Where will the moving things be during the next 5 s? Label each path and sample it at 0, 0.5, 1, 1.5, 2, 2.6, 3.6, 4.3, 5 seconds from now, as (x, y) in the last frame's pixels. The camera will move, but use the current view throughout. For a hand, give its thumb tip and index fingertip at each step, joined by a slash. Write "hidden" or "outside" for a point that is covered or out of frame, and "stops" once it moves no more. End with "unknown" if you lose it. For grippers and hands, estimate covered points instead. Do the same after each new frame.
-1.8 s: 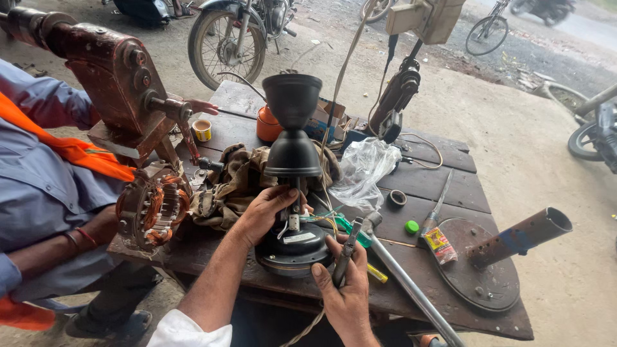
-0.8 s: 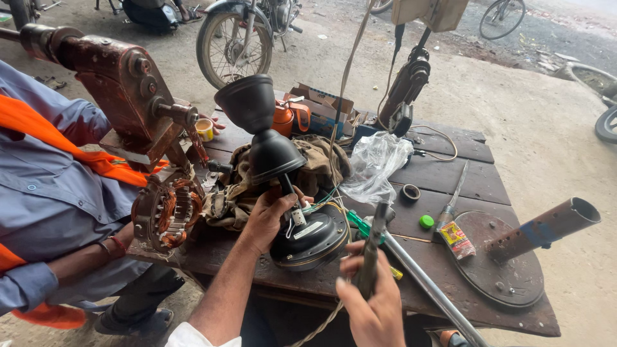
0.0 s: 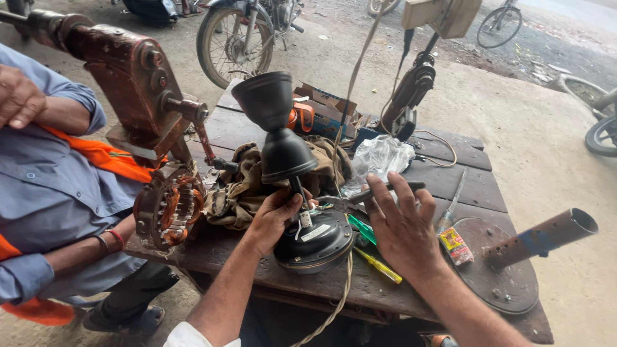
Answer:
black ceiling fan motor with downrod and canopies: (288, 164) (292, 163) (290, 162) (292, 162) (301, 163) (304, 162) (303, 162) (302, 162) (295, 159)
dark-handled combination pliers: (371, 194) (358, 185) (360, 184) (359, 188) (365, 186) (366, 186) (369, 189) (368, 190) (379, 219)
left hand: (299, 195)/(308, 195) (302, 194)/(311, 197) (299, 191)/(309, 196) (304, 193)/(311, 196) (310, 197)/(317, 197) (311, 197)/(319, 198) (310, 197)/(317, 198) (310, 196)/(317, 198) (299, 190)/(311, 194)
right hand: (376, 216)/(369, 201) (364, 208)/(358, 196) (360, 205)/(358, 194) (362, 207)/(364, 199) (370, 204)/(361, 189) (372, 203)/(363, 191) (368, 209)/(374, 198) (370, 206)/(375, 196) (386, 244)/(391, 231)

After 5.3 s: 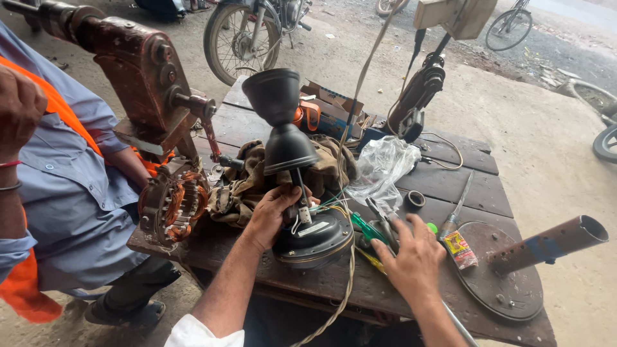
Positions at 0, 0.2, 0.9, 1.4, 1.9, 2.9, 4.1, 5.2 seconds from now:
black ceiling fan motor with downrod and canopies: (291, 157) (284, 158) (273, 155) (270, 157) (275, 158) (328, 194) stops
dark-handled combination pliers: (386, 226) (390, 227) (390, 227) (390, 227) (390, 227) (390, 227) (375, 327) (370, 335)
left hand: (297, 186)/(308, 192) (288, 183)/(299, 190) (281, 194)/(289, 185) (278, 195)/(284, 193) (275, 192)/(278, 189) (303, 282)/(314, 280) (333, 299)/(340, 296) (329, 302)/(339, 302)
right hand: (374, 240)/(394, 223) (330, 254)/(353, 217) (284, 252)/(325, 207) (280, 258)/(319, 211) (280, 262)/(321, 216) (340, 289)/(346, 274) (361, 341)/(374, 331) outside/(371, 345)

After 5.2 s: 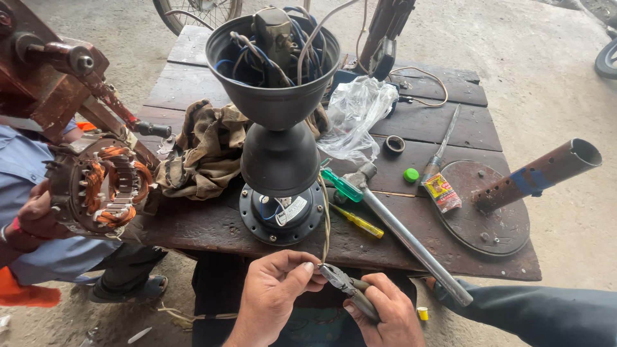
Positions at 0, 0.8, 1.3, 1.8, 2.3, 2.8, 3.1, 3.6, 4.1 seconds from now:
dark-handled combination pliers: (353, 290) (398, 288) (400, 280) (401, 284) (399, 284) (402, 282) stops
yellow tester screwdriver: (360, 223) (360, 225) (335, 253) (345, 284) (345, 282) (344, 277) (343, 277) (343, 275) (348, 273)
small metal cotter pin: (319, 267) (381, 250) stops
left hand: (308, 265)/(319, 262) (377, 244)/(362, 223) (316, 285)/(316, 271) (320, 307)/(326, 285) (323, 309)/(330, 282) (319, 301)/(325, 276) (316, 301)/(320, 281) (321, 295)/(324, 279) (323, 291)/(327, 273)
right hand: (345, 306)/(358, 297) (382, 298)/(389, 300) (385, 291)/(394, 294) (386, 291)/(395, 296) (385, 292)/(398, 294) (387, 290)/(400, 291) (387, 288)/(400, 289) (386, 290)/(402, 288) (391, 286)/(413, 293)

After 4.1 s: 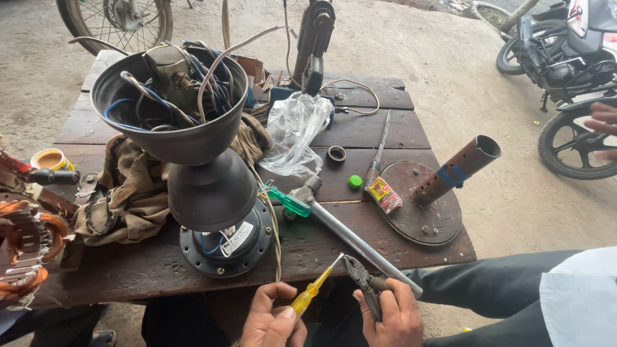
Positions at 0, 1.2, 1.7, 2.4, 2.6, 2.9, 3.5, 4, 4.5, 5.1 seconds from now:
dark-handled combination pliers: (366, 286) (345, 293) (347, 277) (339, 296) (338, 299) (339, 305) (337, 301) (342, 297) (339, 302) (338, 302)
yellow tester screwdriver: (311, 290) (308, 281) (297, 282) (302, 264) (307, 266) (313, 272) (318, 272) (312, 265) stops
small metal cotter pin: (343, 255) hidden (325, 248) hidden hidden hidden hidden hidden hidden hidden
left hand: (290, 313)/(292, 293) (308, 299)/(310, 274) (293, 289)/(303, 269) (312, 269)/(316, 256) (312, 271)/(314, 261) (306, 278)/(307, 263) (311, 275)/(310, 256) (310, 272)/(313, 256) (312, 274)/(314, 260) (312, 268)/(309, 254)
right hand: (356, 293)/(377, 296) (342, 300)/(363, 293) (339, 293)/(353, 293) (340, 313)/(338, 328) (340, 317)/(340, 333) (341, 318)/(341, 335) (333, 318)/(339, 335) (341, 317)/(345, 334) (337, 321)/(342, 334) (334, 320)/(350, 324)

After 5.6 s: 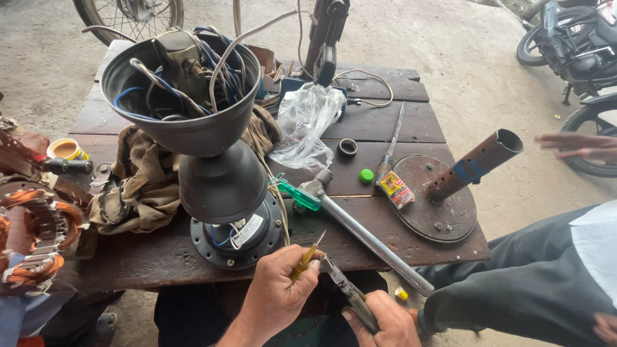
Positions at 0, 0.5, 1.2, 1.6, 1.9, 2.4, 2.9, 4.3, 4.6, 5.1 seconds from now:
dark-handled combination pliers: (350, 292) (357, 295) (361, 286) (380, 293) (377, 301) (385, 290) (378, 294) (389, 305) (387, 308) (378, 304)
yellow tester screwdriver: (306, 259) (311, 263) (326, 264) (318, 270) (320, 279) (306, 302) (316, 298) (317, 287) (315, 288) (320, 291)
small metal cotter pin: (324, 257) (321, 269) hidden hidden hidden (337, 288) hidden (353, 308) (352, 306) (354, 299)
left hand: (318, 265)/(322, 262) (315, 273)/(315, 273) (315, 274)/(309, 275) (324, 291)/(327, 301) (329, 300)/(323, 315) (329, 317)/(323, 298) (319, 298)/(317, 284) (343, 311)/(350, 309) (342, 311)/(348, 306) (345, 303)/(352, 303)
right hand: (345, 313)/(360, 306) (358, 317)/(375, 304) (380, 301)/(392, 292) (398, 302)/(412, 292) (405, 301)/(417, 290) (401, 295)/(423, 290) (391, 298)/(411, 296) (374, 299)/(403, 296) (365, 304)/(398, 303) (359, 312)/(375, 299)

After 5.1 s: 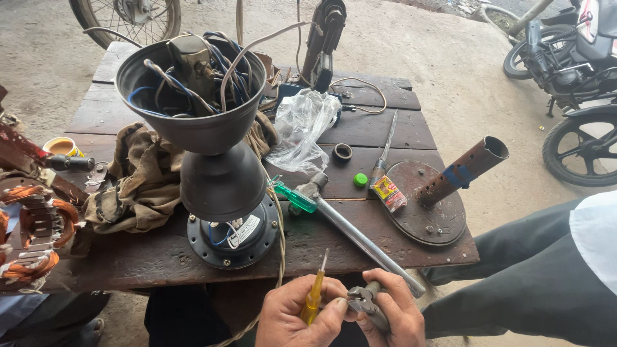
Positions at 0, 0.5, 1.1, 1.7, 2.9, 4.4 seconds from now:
dark-handled combination pliers: (371, 306) (359, 300) (363, 309) (366, 312) (349, 308) (300, 240)
yellow tester screwdriver: (315, 291) (318, 289) (318, 298) (326, 307) (294, 279) (213, 238)
small metal cotter pin: (348, 300) hidden hidden hidden (319, 287) hidden
left hand: (340, 303)/(347, 302) (334, 290)/(335, 287) (342, 301)/(336, 298) (347, 307)/(337, 298) (310, 295)/(318, 294) (251, 229)/(238, 211)
right hand: (353, 312)/(369, 300) (349, 324)/(355, 313) (347, 324)/(349, 304) (350, 329)/(363, 312) (347, 330)/(348, 325) (296, 258)/(310, 264)

